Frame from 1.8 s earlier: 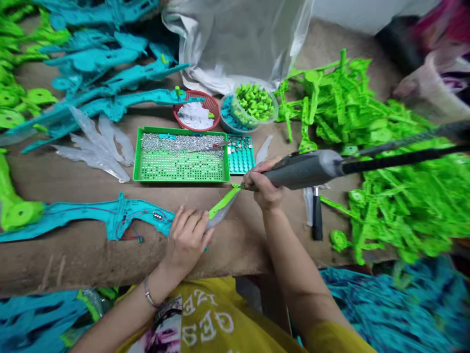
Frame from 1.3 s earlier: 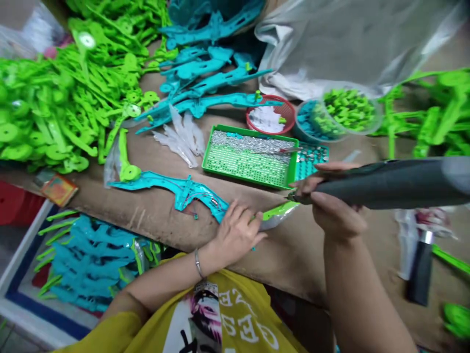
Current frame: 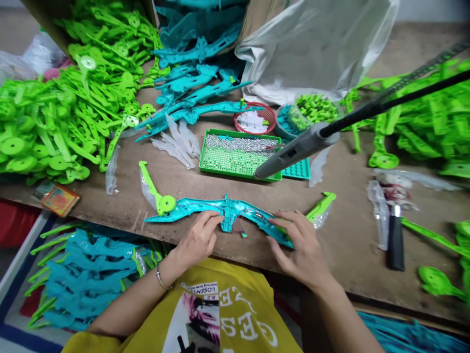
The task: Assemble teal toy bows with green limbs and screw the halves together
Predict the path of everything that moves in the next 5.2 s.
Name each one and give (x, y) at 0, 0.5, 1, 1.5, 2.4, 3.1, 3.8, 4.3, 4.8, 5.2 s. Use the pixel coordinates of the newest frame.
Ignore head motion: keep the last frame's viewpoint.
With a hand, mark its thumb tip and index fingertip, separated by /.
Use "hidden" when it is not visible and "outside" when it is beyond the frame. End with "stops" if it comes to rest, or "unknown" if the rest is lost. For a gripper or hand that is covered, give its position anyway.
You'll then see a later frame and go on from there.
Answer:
left hand: (210, 229)/(227, 219) (210, 207)/(219, 199) (231, 215)/(256, 210) (224, 216)/(240, 206) (243, 214)/(238, 211) (239, 210)/(241, 206) (240, 206)/(241, 204) (240, 214)/(241, 216) (237, 213)/(241, 216) (239, 224)/(242, 213)
right hand: (271, 235)/(269, 222) (239, 236)/(243, 230) (250, 231)/(245, 223) (248, 219)/(245, 213) (241, 219)/(243, 207) (249, 201)/(242, 201) (243, 211)/(241, 208) (251, 205)/(242, 204) (251, 206)/(237, 201) (257, 207)/(246, 206)

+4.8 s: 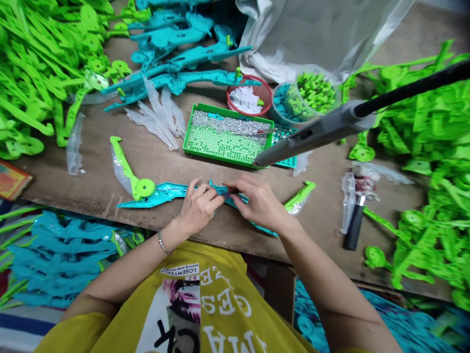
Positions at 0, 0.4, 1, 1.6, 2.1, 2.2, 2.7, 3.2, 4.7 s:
left hand: (219, 199)/(224, 202) (221, 211)/(225, 199) (218, 216)/(223, 198) stops
right hand: (234, 193)/(220, 187) (240, 193)/(229, 192) (233, 192)/(223, 189) (227, 190)/(226, 196) (225, 191)/(221, 194) (226, 192)/(221, 192) (225, 182)/(227, 181) (227, 192)/(224, 193) (254, 204)/(251, 198)

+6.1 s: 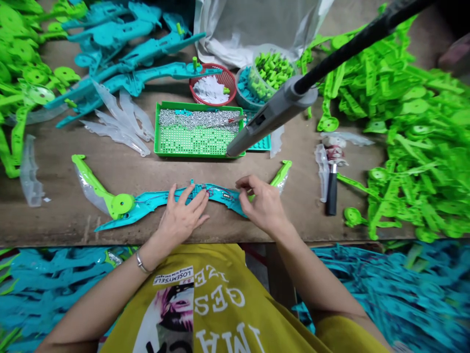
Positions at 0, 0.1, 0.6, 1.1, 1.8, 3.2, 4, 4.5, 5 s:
teal bow cover half: (123, 62) (123, 62) (123, 62) (123, 62) (123, 62) (87, 50) (119, 152) (118, 153) outside
right hand: (243, 190)/(237, 188) (242, 193)/(234, 191) (226, 196)/(216, 191) (219, 198)/(208, 192) (217, 200)/(206, 197) (39, 15)/(84, 52) (115, 150)/(117, 151) (127, 140)/(114, 135) outside

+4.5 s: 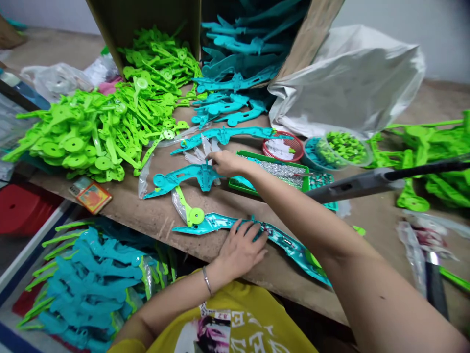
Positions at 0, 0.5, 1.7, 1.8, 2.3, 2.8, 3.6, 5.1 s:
teal bow cover half: (207, 176) (210, 111) (200, 184) (200, 182) (183, 198) (240, 235) (274, 232) (259, 235)
right hand: (216, 168)/(205, 163) (228, 108)/(227, 107) (197, 200)/(194, 203) (209, 191)/(200, 182) (204, 199)/(193, 196) (254, 266)/(253, 241) (281, 246)/(272, 229) (268, 239)/(259, 221)

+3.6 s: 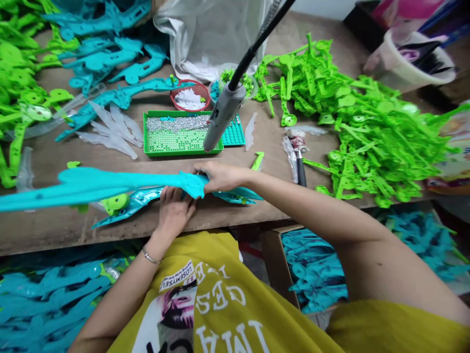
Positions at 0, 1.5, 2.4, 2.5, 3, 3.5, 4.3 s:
teal bow cover half: (189, 183) (184, 191) (184, 193) (177, 196) (180, 193) (177, 192) (184, 184)
left hand: (193, 200)/(193, 194) (198, 207)/(190, 193) (134, 234)/(136, 221) (109, 227)/(102, 209) (115, 223)/(114, 201) (157, 182)/(160, 166) (210, 175)/(201, 173)
right hand: (200, 193)/(192, 181) (190, 192)/(183, 180) (191, 193)/(183, 178) (192, 193)/(184, 178) (192, 193)/(184, 178) (191, 200)/(192, 194) (182, 193)/(184, 192)

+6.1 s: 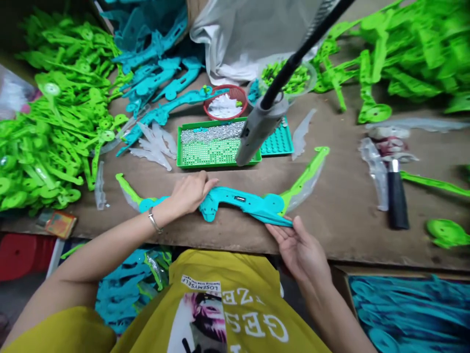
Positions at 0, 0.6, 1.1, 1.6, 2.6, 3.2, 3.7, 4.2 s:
teal bow half with green limbs: (209, 204) (229, 197) (227, 196) (223, 197) (197, 199) (197, 197) (201, 197) (205, 197)
teal bow cover half: (210, 201) (230, 194) (227, 193) (223, 195) (197, 199) (197, 197) (201, 197) (205, 197)
left hand: (218, 182)/(206, 187) (207, 185)/(198, 197) (209, 189)/(194, 201) (212, 191)/(199, 200) (163, 223)/(167, 212) (172, 228)/(164, 196) (174, 229)/(158, 192) (174, 230)/(157, 192)
right hand: (295, 213)/(282, 215) (319, 214)/(305, 210) (281, 218)/(282, 219) (179, 207)/(188, 204) (184, 215)/(193, 218) (186, 213)/(196, 217) (187, 213)/(194, 216) (185, 213)/(191, 214)

